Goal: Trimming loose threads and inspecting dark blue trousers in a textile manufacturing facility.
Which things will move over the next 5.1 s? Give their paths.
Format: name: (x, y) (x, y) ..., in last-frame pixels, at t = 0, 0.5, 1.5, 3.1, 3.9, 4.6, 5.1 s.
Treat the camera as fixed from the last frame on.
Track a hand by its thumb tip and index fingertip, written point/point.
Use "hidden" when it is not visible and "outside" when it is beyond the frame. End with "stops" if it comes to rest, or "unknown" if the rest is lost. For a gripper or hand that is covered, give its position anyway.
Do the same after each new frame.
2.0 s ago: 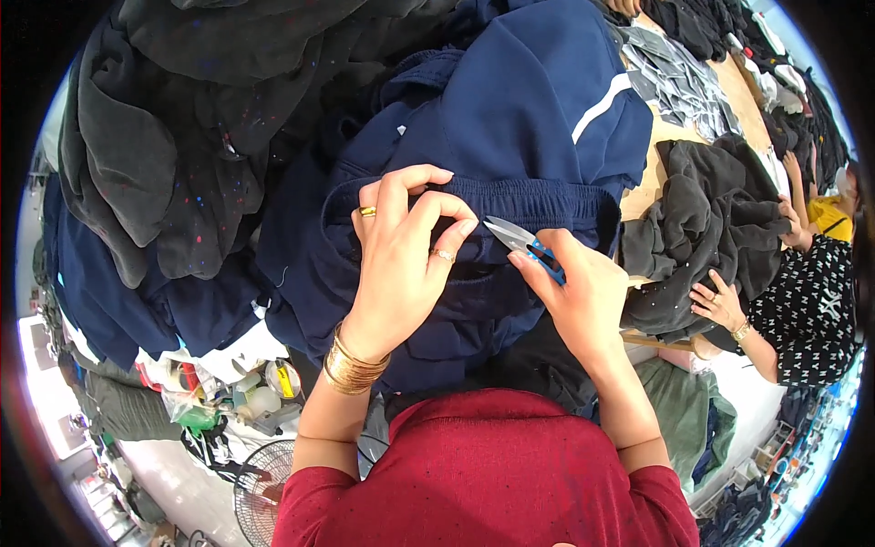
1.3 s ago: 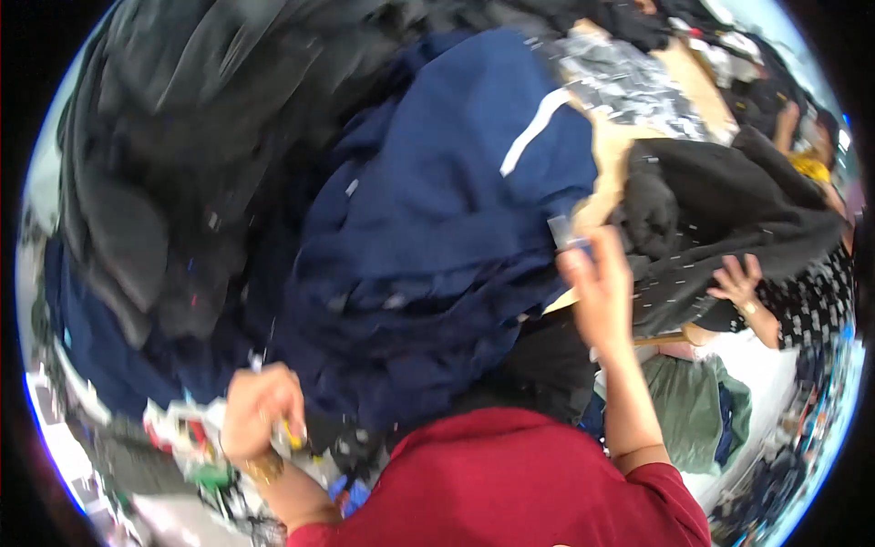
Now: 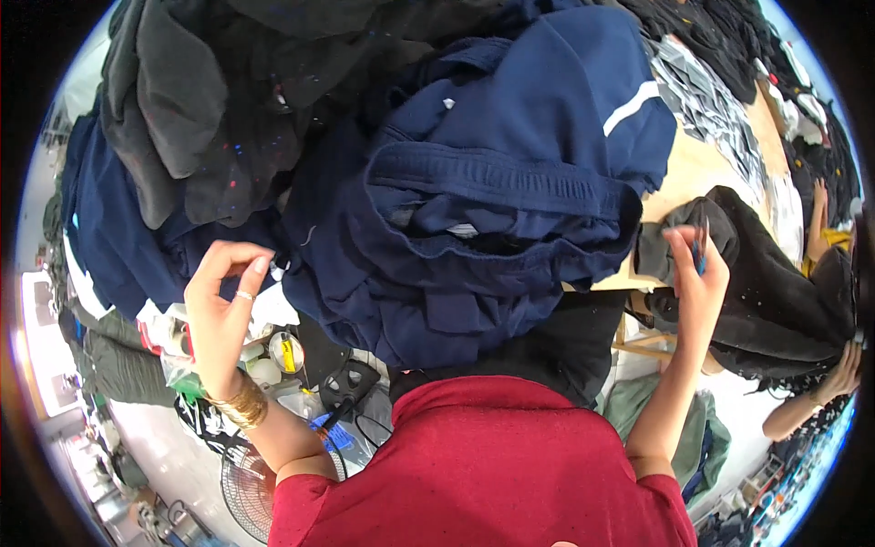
navy trousers with white stripe: (526, 144) (554, 145) (629, 189) (670, 234) (631, 233) (577, 184) (634, 238)
blue-handled thread snips: (701, 246) (647, 209) (809, 253) (805, 320) (806, 262) (731, 195) (612, 261)
left hand: (268, 261)/(265, 269) (530, 211)/(554, 149) outside (618, 22)/(623, 19) (631, 211)/(628, 201) (590, 220)/(587, 215) (578, 262)/(587, 236)
right hand: (671, 235)/(667, 235) (622, 213)/(632, 207) (782, 255)/(784, 253) (790, 317)/(796, 318) (785, 265)/(785, 271) (690, 191)/(689, 181) (594, 273)/(611, 262)

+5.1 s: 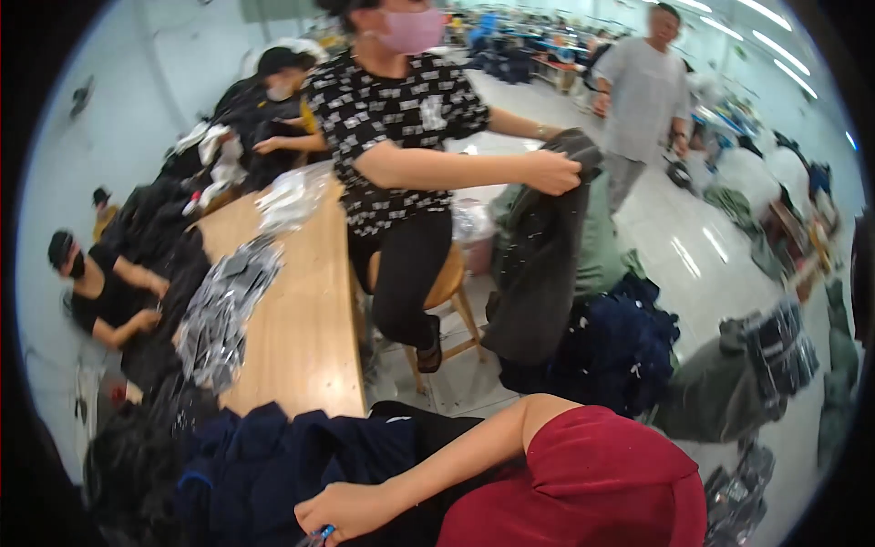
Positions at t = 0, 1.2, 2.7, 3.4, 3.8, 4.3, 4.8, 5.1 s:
navy trousers with white stripe: (321, 458) (315, 485) outside stops
blue-handled thread snips: (321, 535) outside (335, 534) (355, 538) stops
left hand: outside/(316, 539) outside outside outside stops
right hand: (333, 546)/(321, 537) outside (331, 540)/(324, 544) outside/(344, 534) outside/(342, 537) outside/(345, 535) outside/(342, 537) outside/(339, 536)

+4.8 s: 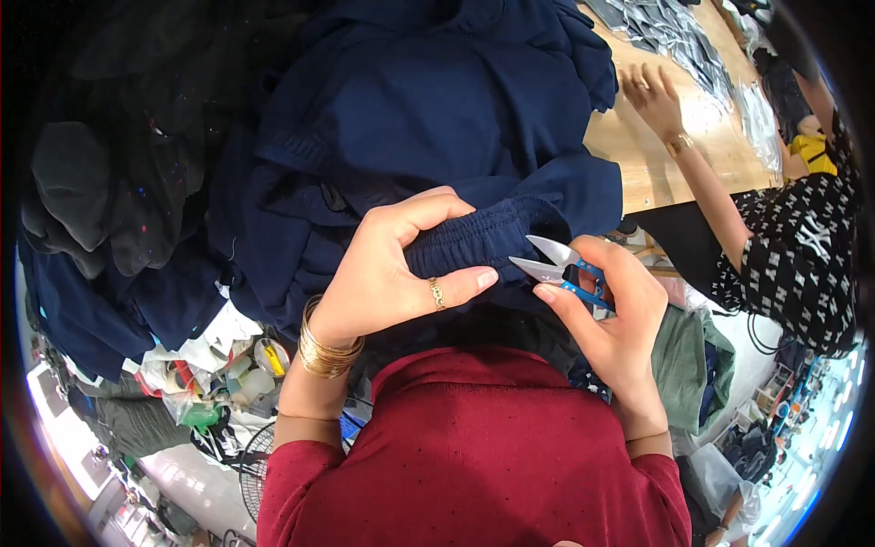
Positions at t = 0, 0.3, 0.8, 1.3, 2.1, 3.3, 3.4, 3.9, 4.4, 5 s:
navy trousers with white stripe: (458, 153) (455, 149) (459, 193) (457, 150) stops
blue-handled thread snips: (563, 271) (574, 272) (560, 254) (560, 251) (562, 241) (561, 246) (564, 245) (563, 239) (567, 254) (565, 249)
left hand: (489, 279)/(483, 240) (490, 280)/(483, 242) (489, 296)/(484, 252) (487, 296)/(483, 249) (493, 298)/(488, 251) (491, 293)/(487, 247) (492, 292)/(488, 246) (496, 300)/(492, 253) stops
right hand: (542, 289)/(573, 252) (552, 286)/(584, 254) (538, 273)/(564, 232) (539, 267)/(566, 231) (536, 259)/(552, 237) (538, 264)/(565, 229) (541, 266)/(569, 231) (541, 258)/(552, 234) (544, 273)/(574, 238) (546, 266)/(576, 233)

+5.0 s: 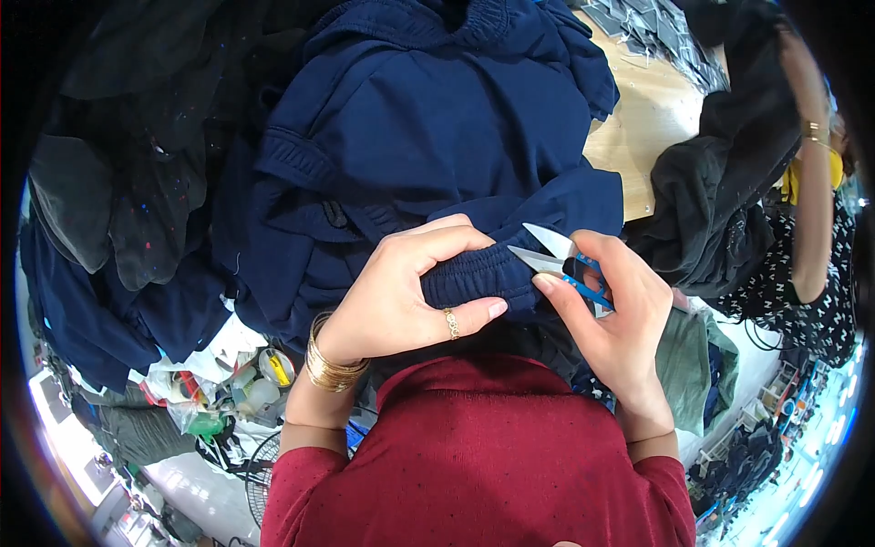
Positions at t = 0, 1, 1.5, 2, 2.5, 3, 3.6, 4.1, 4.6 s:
blue-handled thread snips: (565, 263) (566, 259) (560, 258) (574, 254) (552, 271) (555, 266) (567, 250) (581, 228) (563, 308)
left hand: (500, 310)/(490, 264) (494, 262)/(495, 250) (496, 255)/(498, 250) (494, 252)/(494, 250) (493, 253)/(483, 259) (485, 242)/(473, 256) (477, 245)/(488, 255) (491, 304)/(506, 259) (499, 291)/(518, 253)
right hand: (546, 280)/(575, 247) (543, 278)/(570, 247) (536, 275)/(564, 246) (549, 269)/(576, 244) (531, 285)/(558, 259) (534, 279)/(561, 257) (523, 290)/(523, 259) (523, 245)/(530, 239) (548, 309)/(576, 284)

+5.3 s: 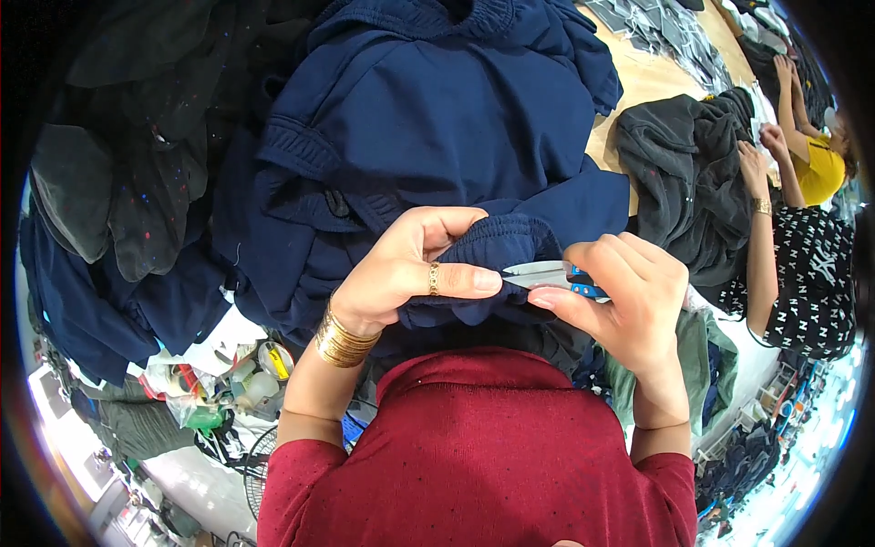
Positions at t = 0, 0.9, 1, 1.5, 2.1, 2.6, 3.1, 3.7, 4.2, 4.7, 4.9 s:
blue-handled thread snips: (561, 278) (578, 273) (575, 274) (575, 281) (601, 271) (588, 238) (606, 243) (581, 266) (557, 282) (569, 272) (560, 285)
left hand: (496, 283)/(514, 243) (493, 285)/(506, 251) (492, 289)/(503, 257) (493, 296)/(504, 263) (500, 296)/(512, 264) (510, 303)/(518, 272) (504, 298)/(510, 270) (495, 295)/(505, 262) stops
right hand: (536, 294)/(579, 272) (546, 298)/(577, 261) (545, 298)/(579, 261) (547, 301)/(588, 269) (540, 304)/(550, 266) (543, 267)/(544, 251) (557, 254)/(560, 242) (553, 288)/(568, 257) (532, 299)/(561, 275) (545, 285)/(569, 268) (541, 296)/(567, 274)

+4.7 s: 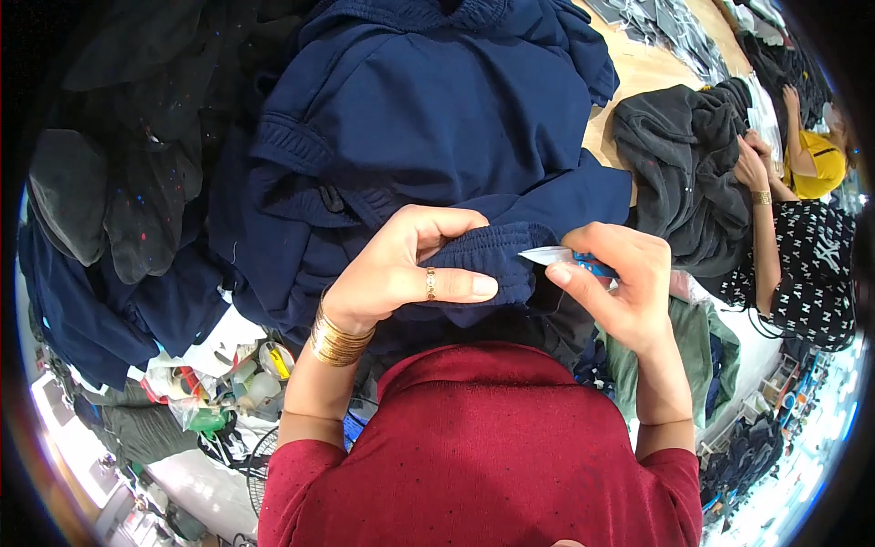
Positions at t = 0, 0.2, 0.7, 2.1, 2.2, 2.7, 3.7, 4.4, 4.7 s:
blue-handled thread snips: (570, 260) (561, 273) (567, 269) (577, 269) (577, 270) (575, 273) (579, 278) stops
right hand: (546, 274)/(571, 256) (543, 286)/(569, 263) (544, 288)/(567, 261) (554, 287)/(590, 259) (553, 286)/(589, 258) (551, 283)/(587, 264) (552, 290)/(587, 269) stops

